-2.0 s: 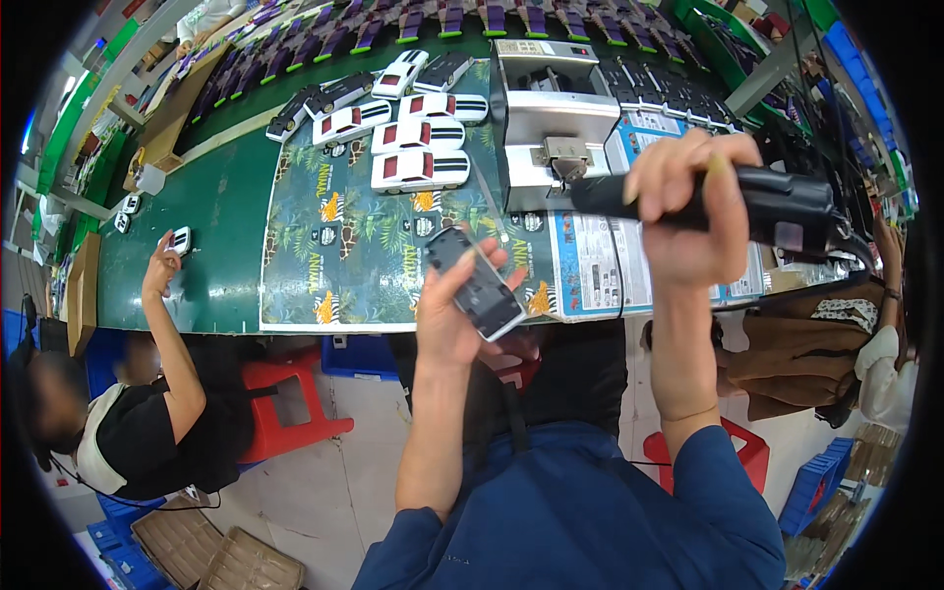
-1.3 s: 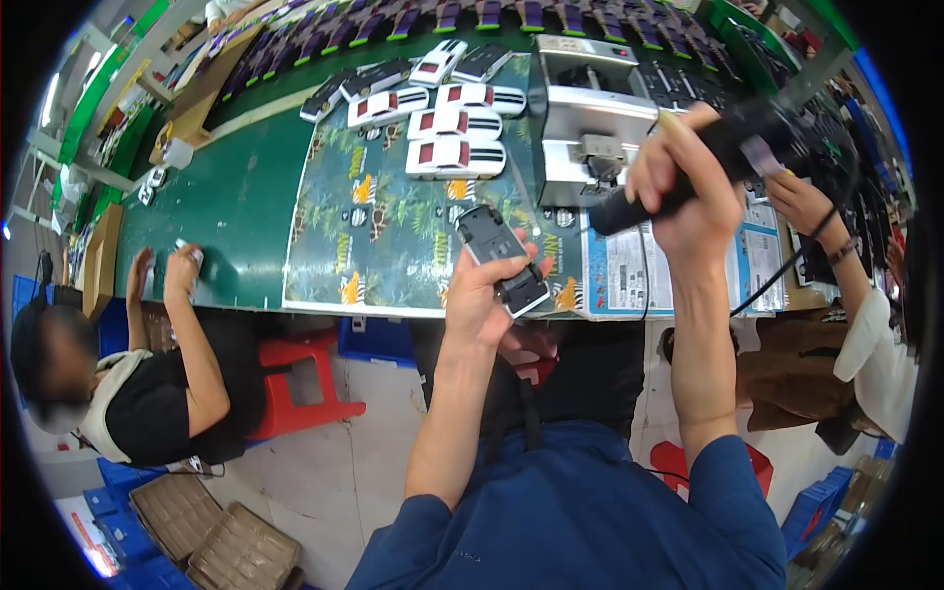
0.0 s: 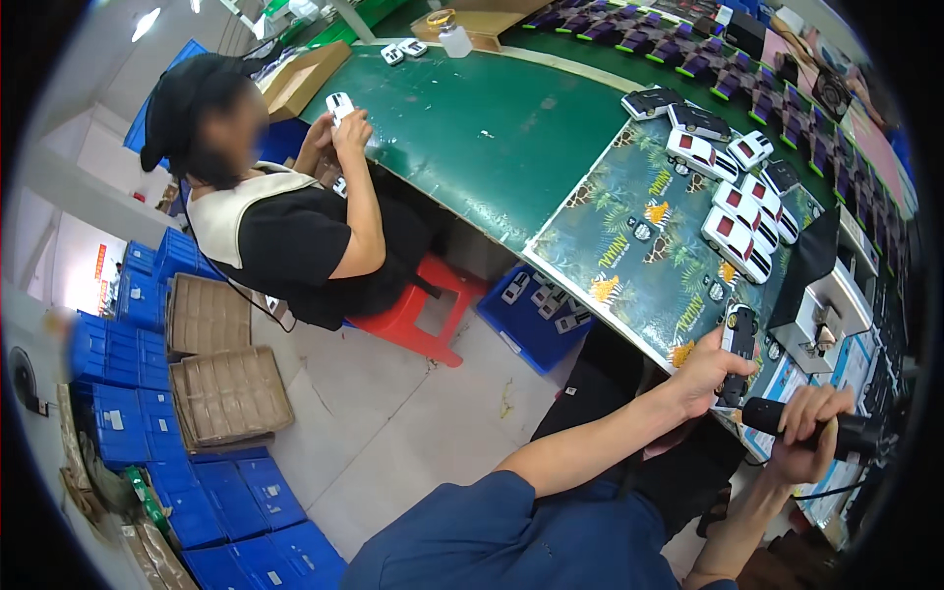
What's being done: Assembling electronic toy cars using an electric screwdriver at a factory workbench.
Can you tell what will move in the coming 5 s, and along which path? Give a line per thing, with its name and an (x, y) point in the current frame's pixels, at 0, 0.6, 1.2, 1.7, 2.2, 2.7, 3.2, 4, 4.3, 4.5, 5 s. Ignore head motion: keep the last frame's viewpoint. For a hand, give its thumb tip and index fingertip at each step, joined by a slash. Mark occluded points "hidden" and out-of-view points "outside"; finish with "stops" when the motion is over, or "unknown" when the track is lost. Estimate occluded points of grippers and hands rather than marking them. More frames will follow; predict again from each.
black electric screwdriver: (814, 428) (838, 447) (833, 496) hidden hidden (879, 413) (889, 364) (854, 380) (829, 390) (828, 373) (861, 411)
white toy car with black underside: (736, 354) (638, 207) (548, 76) (548, 76) (548, 76) (548, 76) (548, 76) (548, 76) hidden hidden hidden
white toy car with black underside: hidden hidden hidden (866, 357) (864, 413) (713, 355) (723, 359) (722, 370) (736, 387) (728, 375) (731, 359)
left hand: (752, 367)/(753, 341) (643, 266)/(654, 203) (689, 364)/(701, 342) (879, 370)/(872, 333) (868, 414)/(868, 394) (735, 346)/(730, 330) (739, 346)/(738, 334) (744, 363)/(744, 352) (754, 384)/(757, 368) (750, 374)/(752, 358) (746, 352)/(745, 338)
right hand: (830, 425)/(822, 414) (864, 433)/(856, 430) (849, 481)/(850, 484) unknown

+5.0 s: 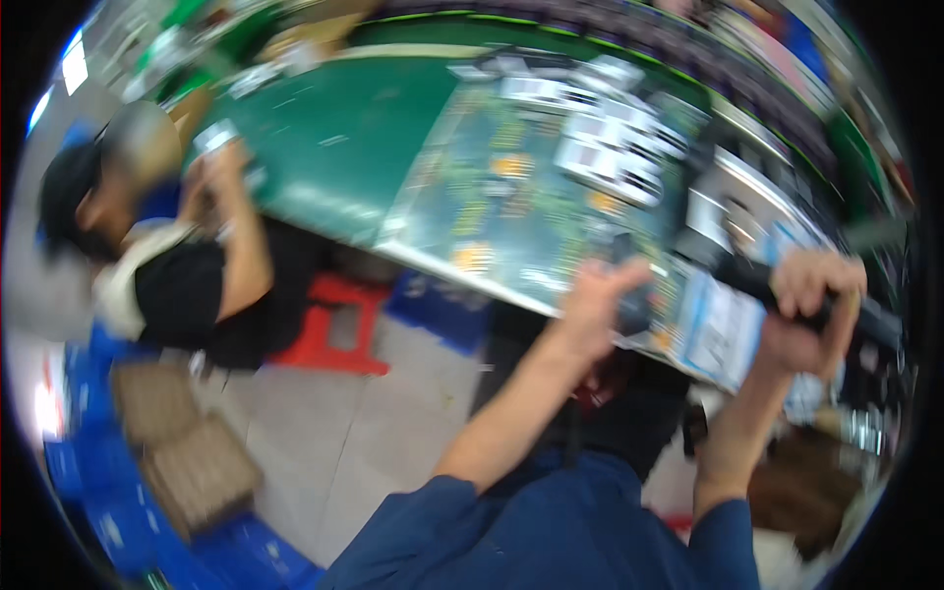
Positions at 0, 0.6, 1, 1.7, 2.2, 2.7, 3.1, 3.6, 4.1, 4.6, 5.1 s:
black electric screwdriver: (804, 298) (831, 244) (805, 332) (771, 335) (774, 333) (779, 268) (797, 273) (800, 278) (828, 340) (815, 410) (804, 419)
white toy car with black underside: (630, 286) (738, 289) (712, 299) (684, 285) (697, 288) (762, 335) (792, 353) (825, 374) (751, 340) (748, 330) (767, 335)
left hand: (644, 274)/(640, 261) (638, 294)/(624, 236) (646, 285)/(632, 251) (630, 252)/(631, 246) (629, 253)/(631, 248) (680, 254)/(706, 274) (731, 288)/(733, 284) (702, 354)/(689, 358) (618, 240)/(683, 265) (621, 239)/(675, 256) (630, 247)/(676, 274)
right hand: (849, 309)/(836, 287) (801, 198)/(799, 214) (822, 325)/(798, 306) (723, 321)/(738, 323) (729, 324)/(744, 323) (746, 235)/(746, 222) (760, 253)/(762, 243) (764, 255)/(765, 254) (851, 314)/(834, 296) (840, 439)/(821, 386) (773, 489)/(788, 422)

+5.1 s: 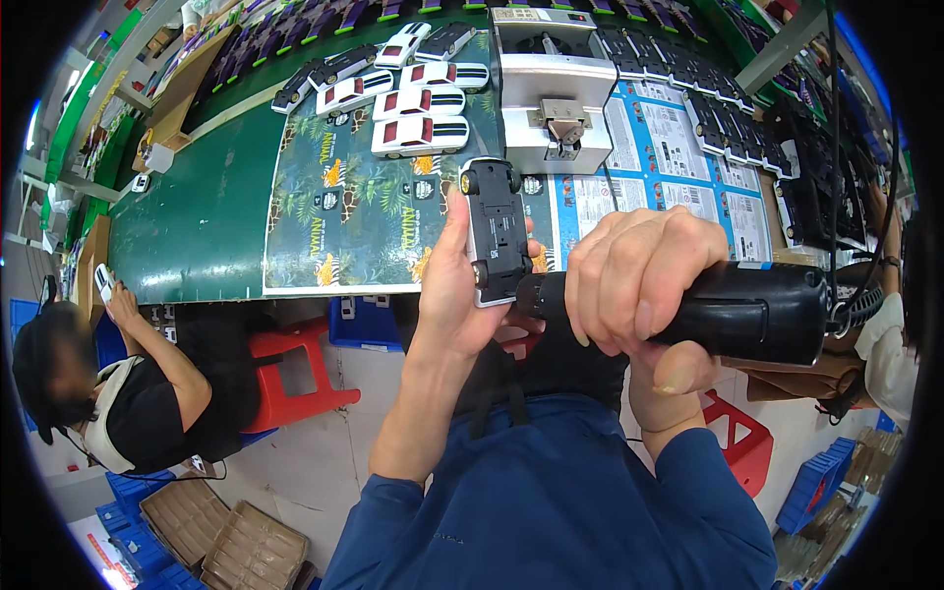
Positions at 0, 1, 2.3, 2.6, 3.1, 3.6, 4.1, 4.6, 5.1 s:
black electric screwdriver: (679, 307) (704, 215) (820, 310) (804, 215) (647, 73) (658, 147) (631, 163) (637, 183) (700, 108)
white toy car with black underside: (497, 232) (284, 185) (196, 123) (196, 123) hidden hidden hidden hidden hidden
white toy car with black underside: hidden hidden (736, 133) (698, 162) (505, 161) (502, 182) (485, 148) (509, 154) (527, 181)
left hand: (442, 197)/(509, 200) (319, 214)/(321, 173) (709, 134)/(684, 118) (566, 194)/(561, 182) (521, 219)/(522, 211) (536, 223)/(537, 208) (545, 231)/(536, 212) (546, 230)/(538, 213) (516, 246)/(493, 190)
right hand: (655, 417)/(660, 317) (727, 209)/(714, 194) (810, 335)/(808, 307) (846, 228)/(821, 194) (570, 45)/(591, 53) (621, 114)/(630, 117) (537, 163)/(570, 156) (558, 174)/(587, 168) (654, 64)/(660, 61)

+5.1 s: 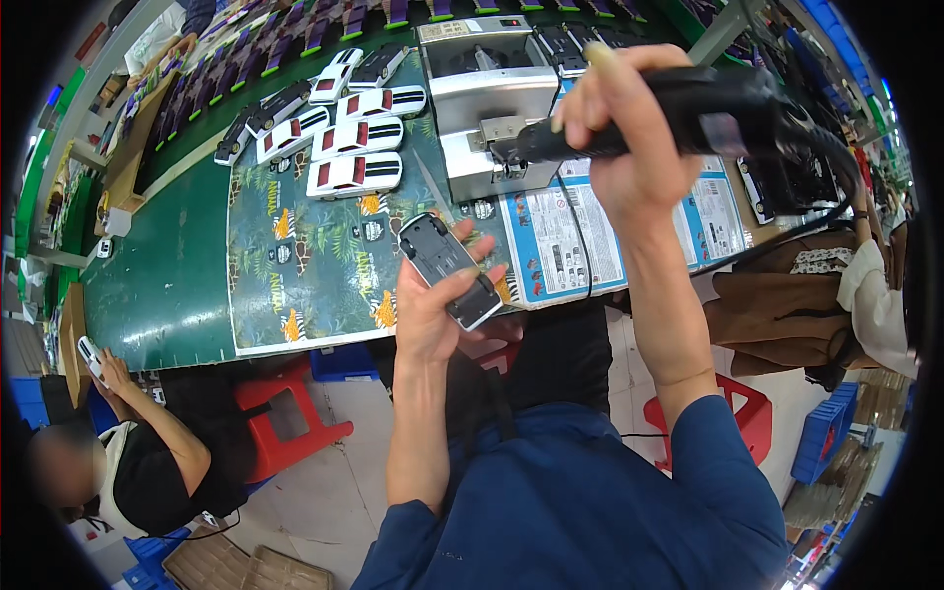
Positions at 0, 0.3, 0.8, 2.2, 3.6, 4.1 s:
black electric screwdriver: (656, 118) (583, 80) (609, 240) (668, 217) (772, 302) (755, 287)
white toy car with black underside: (450, 270) (445, 270) (453, 249) (328, 216) (84, 323) (84, 323)
left hand: (474, 276)/(443, 219) (467, 273)/(436, 217) (465, 250)/(434, 214) (334, 279)/(296, 222) (576, 101)/(564, 94) (621, 94)/(599, 75)
right hand: (598, 73)/(606, 67) (490, 64)/(515, 81) (565, 237)/(569, 223) (686, 185)/(680, 193) (752, 337)/(749, 304) (763, 284)/(753, 263)

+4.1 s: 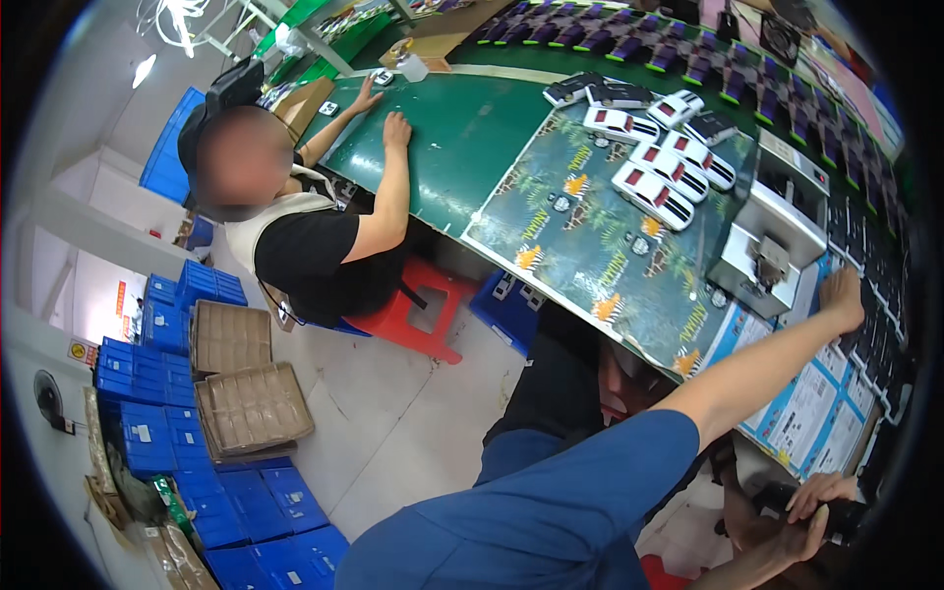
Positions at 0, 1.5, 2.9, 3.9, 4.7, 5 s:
black electric screwdriver: (814, 510) (818, 316) (856, 324) (792, 350) (769, 366) (772, 364)
white toy car with black underside: (844, 313) (720, 297) (724, 287) (711, 292) (705, 280) (695, 274)
left hand: (850, 306)/(847, 277) (704, 322)/(711, 307) (690, 308)/(696, 276) (691, 312)/(698, 275) (689, 303)/(695, 271) (688, 284)/(698, 270)
right hand: (821, 510)/(826, 494) (811, 278)/(806, 272) (867, 292)/(856, 280) (773, 327)/(771, 326) (725, 348)/(747, 345) (752, 366)/(758, 341)

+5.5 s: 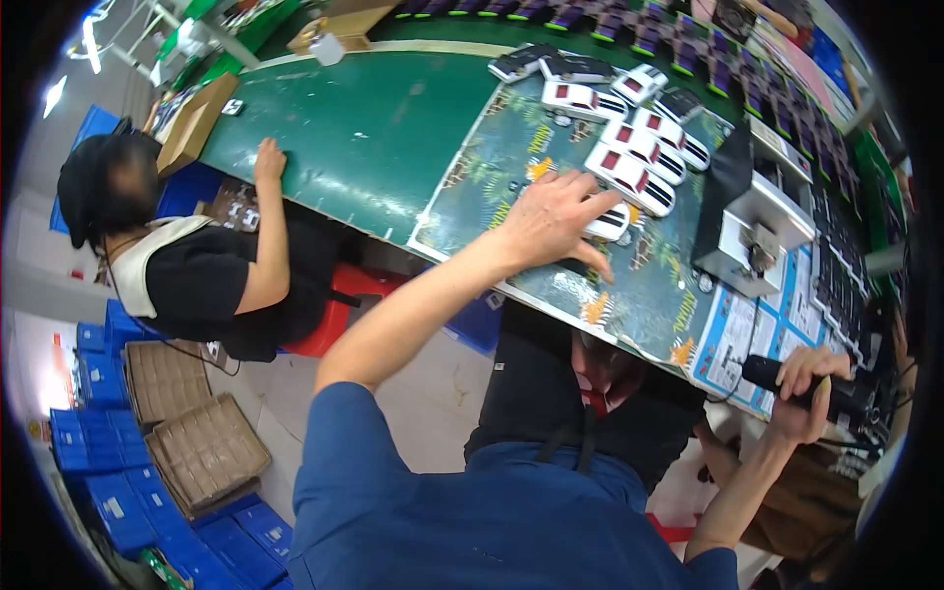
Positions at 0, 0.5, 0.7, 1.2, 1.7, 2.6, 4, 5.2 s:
black electric screwdriver: (808, 386) (811, 393) (833, 424) (844, 470) (867, 408) (844, 325) (861, 338) (833, 251)
white toy car with black underside: (593, 215) (414, 88) stops
white toy car with black underside: hidden hidden (852, 281) (821, 274) (755, 352) (713, 334) (695, 317) (684, 308)
left hand: (605, 276)/(612, 201) (564, 258)/(564, 225) (744, 373)/(763, 353) (815, 267)/(799, 255) (723, 312)/(724, 310) (700, 315)/(700, 306) (672, 298)/(671, 271) (668, 313)/(667, 265)
right hand: (823, 390)/(819, 371) (827, 390)/(821, 385) (826, 428)/(829, 409) (827, 473)/(840, 455) (886, 424)/(884, 393) (854, 295)/(840, 291) (879, 314)/(876, 301) (811, 203)/(804, 232)

